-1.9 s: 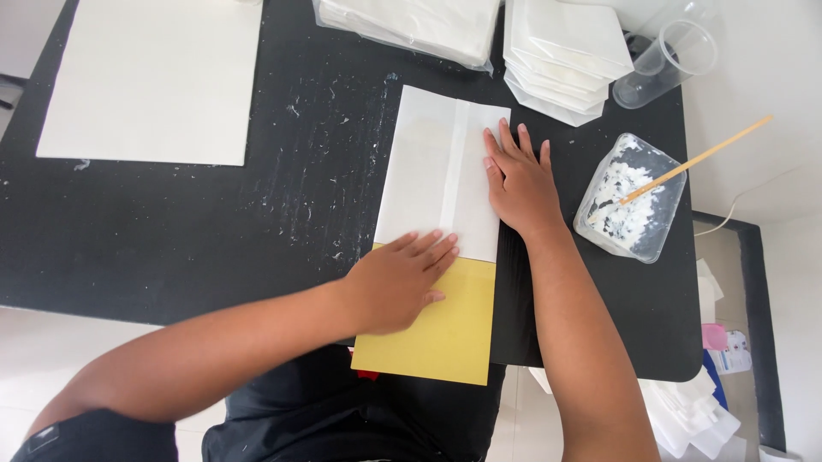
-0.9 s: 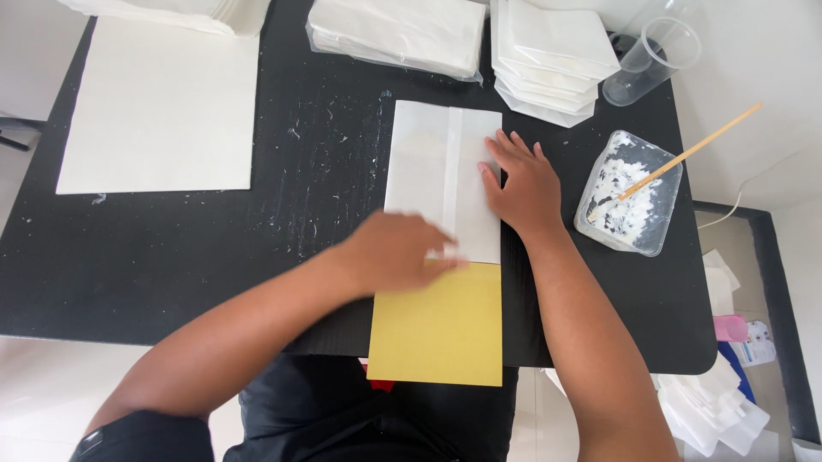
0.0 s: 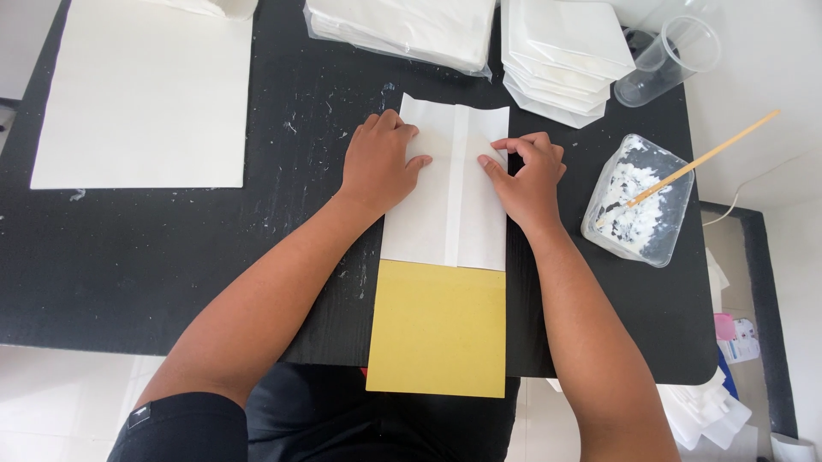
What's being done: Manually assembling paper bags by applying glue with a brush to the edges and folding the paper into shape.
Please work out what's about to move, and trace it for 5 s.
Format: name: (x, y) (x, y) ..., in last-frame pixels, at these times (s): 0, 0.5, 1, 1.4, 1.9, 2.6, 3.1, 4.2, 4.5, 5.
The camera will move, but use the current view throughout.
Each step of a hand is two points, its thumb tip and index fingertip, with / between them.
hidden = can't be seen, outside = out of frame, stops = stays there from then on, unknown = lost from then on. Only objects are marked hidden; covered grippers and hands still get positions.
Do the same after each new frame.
left hand: (425, 156)/(411, 135) (425, 158)/(417, 132) (427, 158)/(434, 142) (430, 176)/(445, 157) (444, 182)/(450, 163) (454, 174)/(443, 176) (495, 152)/(456, 165) (448, 208)/(453, 164) (452, 198)/(465, 171) (442, 203)/(447, 185)
right hand: (483, 159)/(493, 152) (482, 156)/(498, 152) (480, 163)/(494, 157) (490, 174)/(479, 156) (494, 176)/(481, 159) (498, 176)/(482, 159) (502, 180)/(492, 152) (488, 167)/(493, 149) (485, 166)/(491, 146) (490, 171)/(490, 146)

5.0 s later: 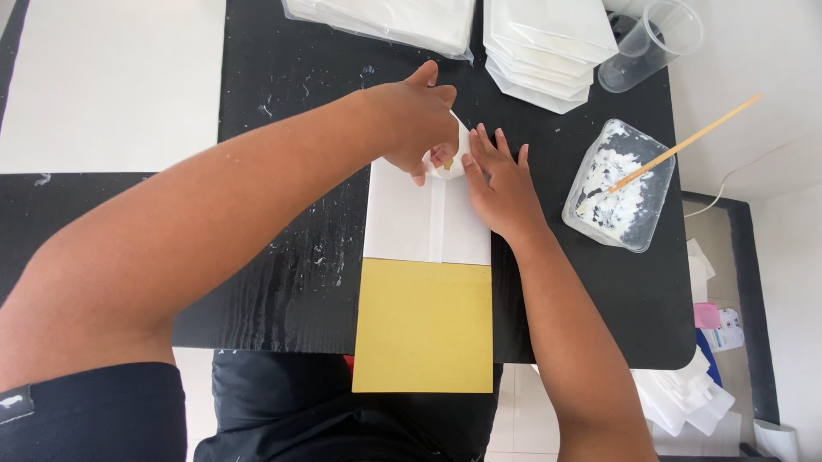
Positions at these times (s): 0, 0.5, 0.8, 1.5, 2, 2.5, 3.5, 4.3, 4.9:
left hand: (419, 189)/(425, 171) (439, 187)/(449, 134) (414, 178)/(425, 147) (409, 168)/(427, 146) (442, 192)/(443, 164) (430, 176)/(425, 168) (436, 213)/(427, 164) (433, 228)/(427, 181) (437, 252)/(439, 204)
right hand: (467, 156)/(469, 132) (468, 157)/(469, 133) (477, 162)/(472, 132) (465, 169)/(462, 140) (462, 178)/(461, 138) (469, 177)/(461, 135) (469, 181)/(460, 141) (463, 174)/(459, 141) (441, 175)/(460, 138)

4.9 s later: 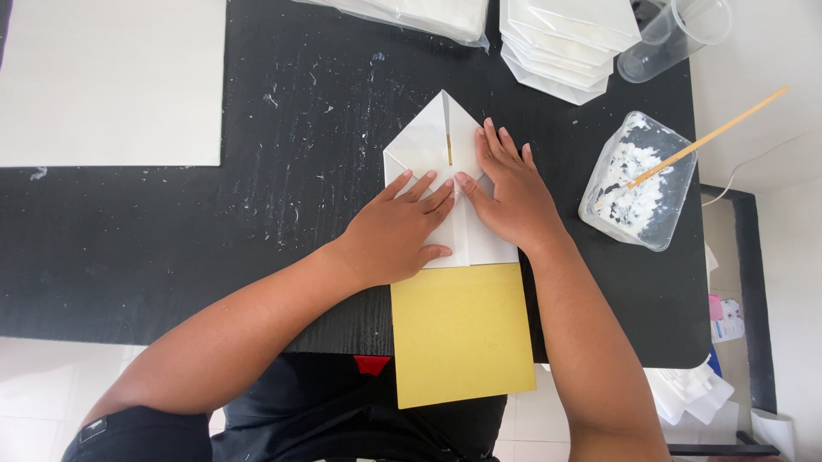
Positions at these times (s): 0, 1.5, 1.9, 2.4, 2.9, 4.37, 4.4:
white paper bag with yellow card insert: (453, 245) (457, 248) (457, 249) (444, 248) (446, 251) (425, 253) (424, 253)
left hand: (452, 253)/(454, 201) (457, 212)/(478, 114) (451, 216)/(478, 113) (442, 215)/(485, 115) (440, 248)/(454, 199) (411, 248)/(431, 212) (411, 245)/(430, 212)
right hand: (457, 172)/(476, 133) (463, 178)/(498, 121) (465, 168)/(508, 107) (463, 173)/(491, 120) (461, 169)/(486, 126) (462, 162)/(464, 140) (462, 163)/(464, 141)

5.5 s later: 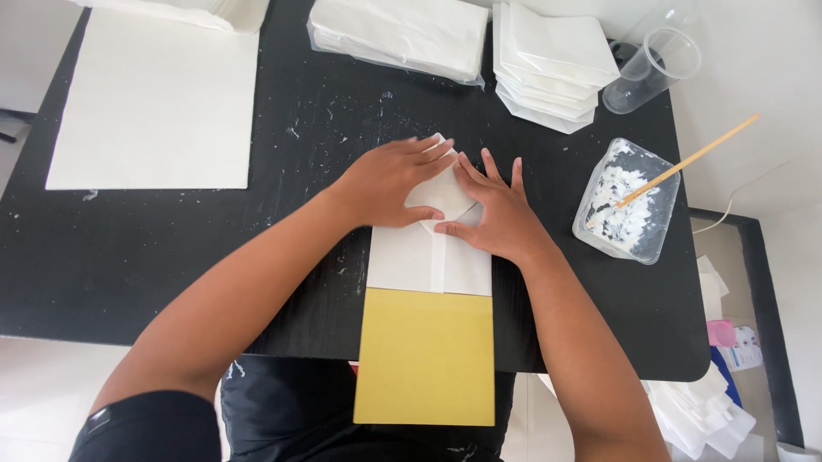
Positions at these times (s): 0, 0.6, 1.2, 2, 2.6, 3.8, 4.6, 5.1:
white paper bag with yellow card insert: (430, 272) (435, 276) (434, 277) (432, 276) (425, 299) (443, 281) stops
left hand: (449, 218)/(456, 156) (437, 235)/(455, 199) (418, 222)/(433, 194) (415, 220)/(425, 201) (425, 230)/(429, 218) (436, 212)/(448, 187) (429, 208)/(436, 198) (434, 207)/(435, 195)
right hand: (434, 229)/(454, 168) (441, 225)/(472, 166) (442, 232)/(472, 167) (433, 228)/(429, 228) (435, 217)/(435, 220) (462, 202)/(470, 179) (453, 201)/(446, 173) (457, 193)/(461, 162)

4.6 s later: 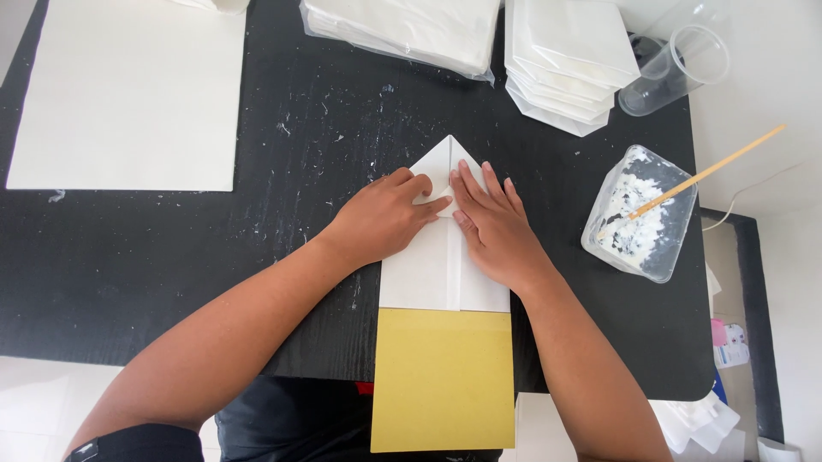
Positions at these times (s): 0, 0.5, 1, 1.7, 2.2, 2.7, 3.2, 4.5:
left hand: (431, 217)/(438, 204) (436, 216)/(437, 201) (446, 224)/(443, 199) (449, 207)/(437, 191) (467, 163)/(462, 143) (462, 164)/(459, 155) (452, 165)/(458, 135) (432, 168)/(435, 150)
right hand: (457, 211)/(449, 178) (461, 201)/(466, 166) (460, 201)/(487, 164) (462, 200)/(486, 165) (461, 202)/(493, 162) (460, 209)/(494, 161) (459, 207)/(489, 162) (431, 236)/(424, 199)

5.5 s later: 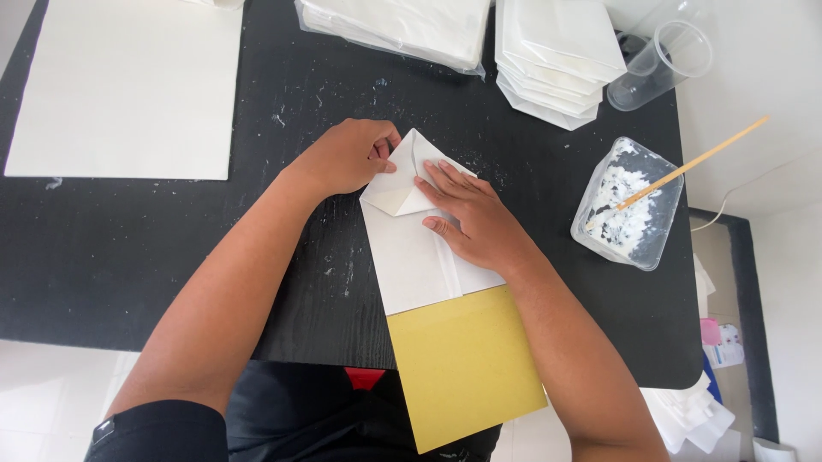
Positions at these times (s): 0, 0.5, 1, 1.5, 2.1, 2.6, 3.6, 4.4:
white paper bag with yellow card insert: (441, 282) (437, 286) (437, 286) (435, 284) (436, 284) (435, 279) (433, 280) (421, 277)
left hand: (390, 169)/(394, 152) (373, 172)/(385, 154) (404, 153)/(408, 144) (404, 154)/(413, 148) (421, 169)/(427, 146) (413, 169)/(426, 160) (416, 207)/(420, 189) (420, 197)/(442, 195)
right hand: (420, 219)/(414, 184) (413, 226)/(403, 188) (410, 228)/(405, 186) (412, 227)/(411, 180) (422, 213)/(415, 186) (429, 205)/(425, 178) (429, 200)/(443, 170) (447, 207)/(443, 188)

